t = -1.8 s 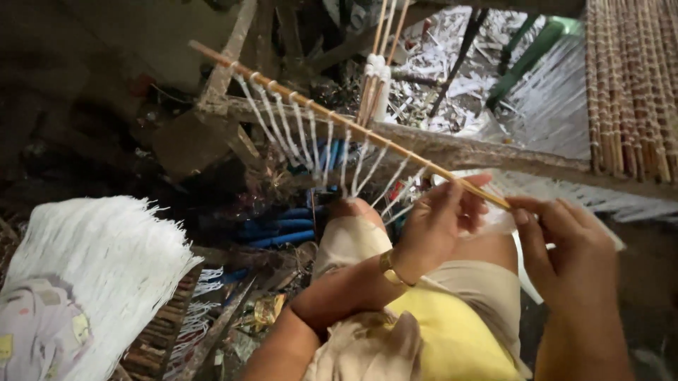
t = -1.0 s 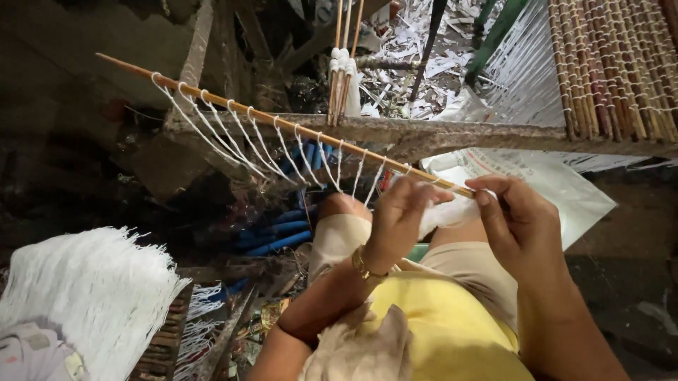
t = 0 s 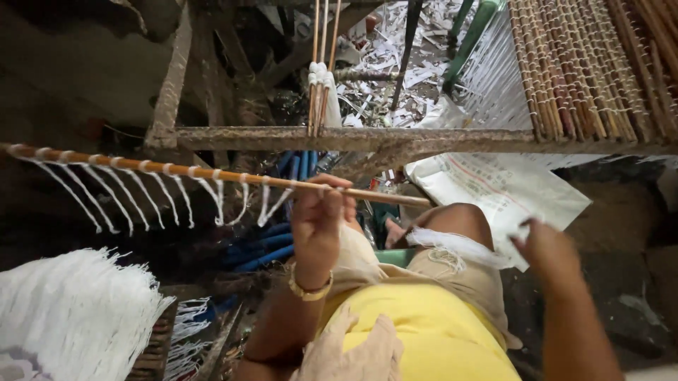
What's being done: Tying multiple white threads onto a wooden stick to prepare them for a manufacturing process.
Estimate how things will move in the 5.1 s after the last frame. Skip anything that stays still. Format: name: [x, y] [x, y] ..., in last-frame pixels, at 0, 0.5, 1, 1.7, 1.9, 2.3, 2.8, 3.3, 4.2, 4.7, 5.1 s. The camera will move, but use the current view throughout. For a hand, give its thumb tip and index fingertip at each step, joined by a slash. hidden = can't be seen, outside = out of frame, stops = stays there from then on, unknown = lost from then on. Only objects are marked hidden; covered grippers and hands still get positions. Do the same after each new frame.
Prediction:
wooden stick with white threads: [215, 175] [231, 146] [232, 127] [237, 131] [243, 121] [336, 90] [430, 57] [499, 34] [524, 58] stops
wooden stick: hidden hidden hidden hidden hidden hidden hidden hidden hidden [651, 67] [660, 53]
small bundle of white threads: [456, 246] [456, 246] [456, 246] [456, 246] [456, 246] [456, 246] [456, 246] [456, 246] [456, 246] [541, 189] [547, 153]
left hand: [335, 194]/[344, 189] [425, 207]/[424, 187] [397, 191]/[402, 189] [414, 200]/[402, 205] [386, 186]/[401, 192] [391, 221]/[393, 241] [385, 227]/[388, 231] [380, 226]/[383, 231] [415, 242]/[416, 240] [489, 266]/[485, 266] [424, 206]/[447, 198]
right hand: [509, 240]/[522, 230] [433, 200]/[425, 187] [449, 197]/[443, 188] [450, 196]/[431, 182] [452, 197]/[425, 177] [589, 61]/[595, 80] [633, 13]/outside [516, 122]/[512, 100] [527, 123]/[535, 112] [631, 107]/[651, 105] [661, 105]/[650, 106]

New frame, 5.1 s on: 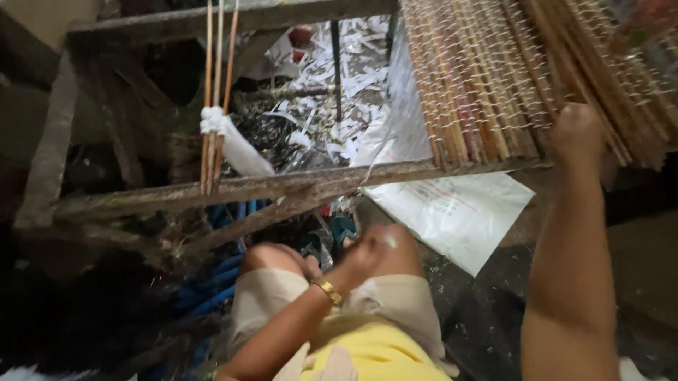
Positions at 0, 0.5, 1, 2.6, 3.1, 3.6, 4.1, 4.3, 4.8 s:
wooden stick: [556, 64] [441, 312] [428, 314] [450, 270] [160, 229] [354, 269] [272, 246] [275, 252] [284, 261]
small bundle of white threads: [383, 246] [330, 235] [325, 237] [333, 264] [299, 250] [329, 294] [327, 267] [329, 276] [326, 280]
left hand: [355, 238]/[377, 227] [314, 215]/[337, 205] [308, 225]/[324, 211] [308, 253]/[309, 249] [276, 233]/[287, 227] [295, 271]/[299, 253] [313, 274]/[315, 264] [320, 278]/[319, 270] [296, 275]/[307, 273]
right hand: [564, 115]/[556, 115] [382, 261]/[389, 271] [369, 268]/[374, 271] [412, 254]/[413, 246] [397, 269]/[390, 263] [329, 280]/[326, 267] [337, 263]/[344, 255] [338, 266]/[340, 254] [339, 269]/[346, 259]

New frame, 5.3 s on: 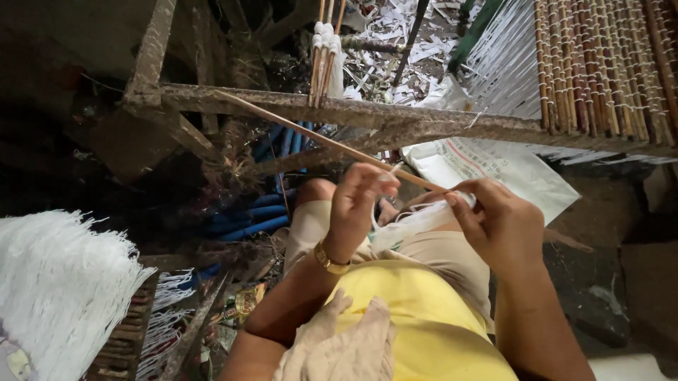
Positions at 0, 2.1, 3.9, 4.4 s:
wooden stick: [403, 175] [455, 199] [504, 211] [431, 179]
small bundle of white threads: [424, 219] [472, 236] [526, 246] [491, 237]
left hand: [382, 184]/[390, 181] [437, 210]/[435, 199] [469, 192]/[466, 192] [473, 224]/[466, 221]
right hand: [449, 200]/[452, 191] [491, 215]/[490, 206] [541, 234]/[542, 230] [509, 230]/[515, 218]

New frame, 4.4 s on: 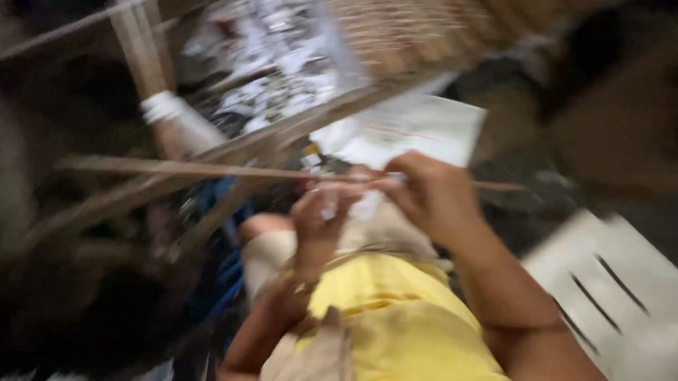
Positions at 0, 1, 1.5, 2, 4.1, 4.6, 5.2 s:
wooden stick: [297, 176] [305, 169] [305, 170] [305, 175] [349, 22] [324, 110] [327, 122]
small bundle of white threads: [371, 199] [360, 199] [356, 202] [347, 199] [436, 111] [401, 147] [388, 157]
left hand: [355, 195]/[350, 195] [334, 193]/[347, 185] [315, 188]/[312, 171] [329, 188]/[333, 181] [229, 196]/[254, 202] [202, 147]/[174, 119] [226, 152]/[216, 122]
right hand: [381, 186]/[382, 173] [369, 174]/[375, 173] [361, 173]/[377, 173] [354, 179]/[361, 172] [471, 2]/[456, 41] [420, 105]/[431, 99] [406, 117]/[419, 108]

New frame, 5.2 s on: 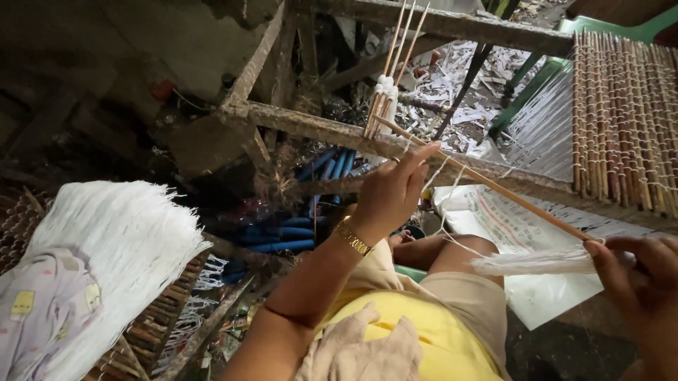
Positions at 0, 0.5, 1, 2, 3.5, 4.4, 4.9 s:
wooden stick: [519, 201] [528, 204] [495, 215] [462, 208] [426, 180] [462, 166] [475, 161]
small bundle of white threads: [540, 262] [540, 265] [494, 243] [482, 246] [474, 244] [510, 237] [524, 234]
left hand: [421, 168]/[433, 144] [478, 240]/[478, 209] [468, 229]/[479, 221] [476, 230]/[488, 223] [442, 202]/[451, 221] [372, 172]/[386, 196] [455, 217]/[462, 221]
right hand: [589, 244]/[607, 245] [596, 237]/[606, 245] [519, 236]/[518, 225] [512, 233]/[515, 228] [515, 233]/[490, 207] unknown

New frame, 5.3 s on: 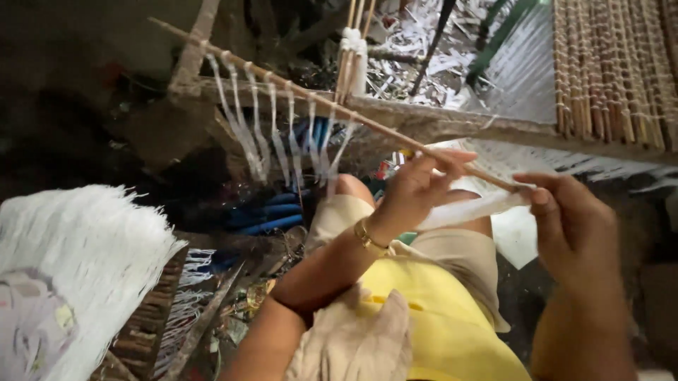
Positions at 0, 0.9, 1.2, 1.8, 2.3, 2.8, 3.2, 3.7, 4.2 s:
wooden stick: [366, 121] [338, 109] [328, 107] [328, 98] [318, 105] [326, 92] [361, 86] [353, 99] [327, 81]
small bundle of white threads: [471, 210] [477, 212] [483, 210] [484, 211] [466, 212] [448, 218] [483, 197] [491, 202] [482, 203]
left hand: [464, 184]/[468, 169] [472, 197]/[476, 189] [474, 199]/[473, 200] [472, 198]/[477, 192] [418, 171]/[427, 159] [373, 144]/[389, 147] [366, 150]/[384, 168] [459, 196]/[465, 193] [493, 211]/[476, 190]
right hand: [531, 193]/[517, 182] [515, 194]/[504, 187] [497, 197]/[500, 195] [500, 196]/[504, 191] [504, 200]/[490, 180] [501, 189]/[490, 180] [541, 172]/[532, 165] [546, 174]/[527, 166] [519, 186]/[501, 178]

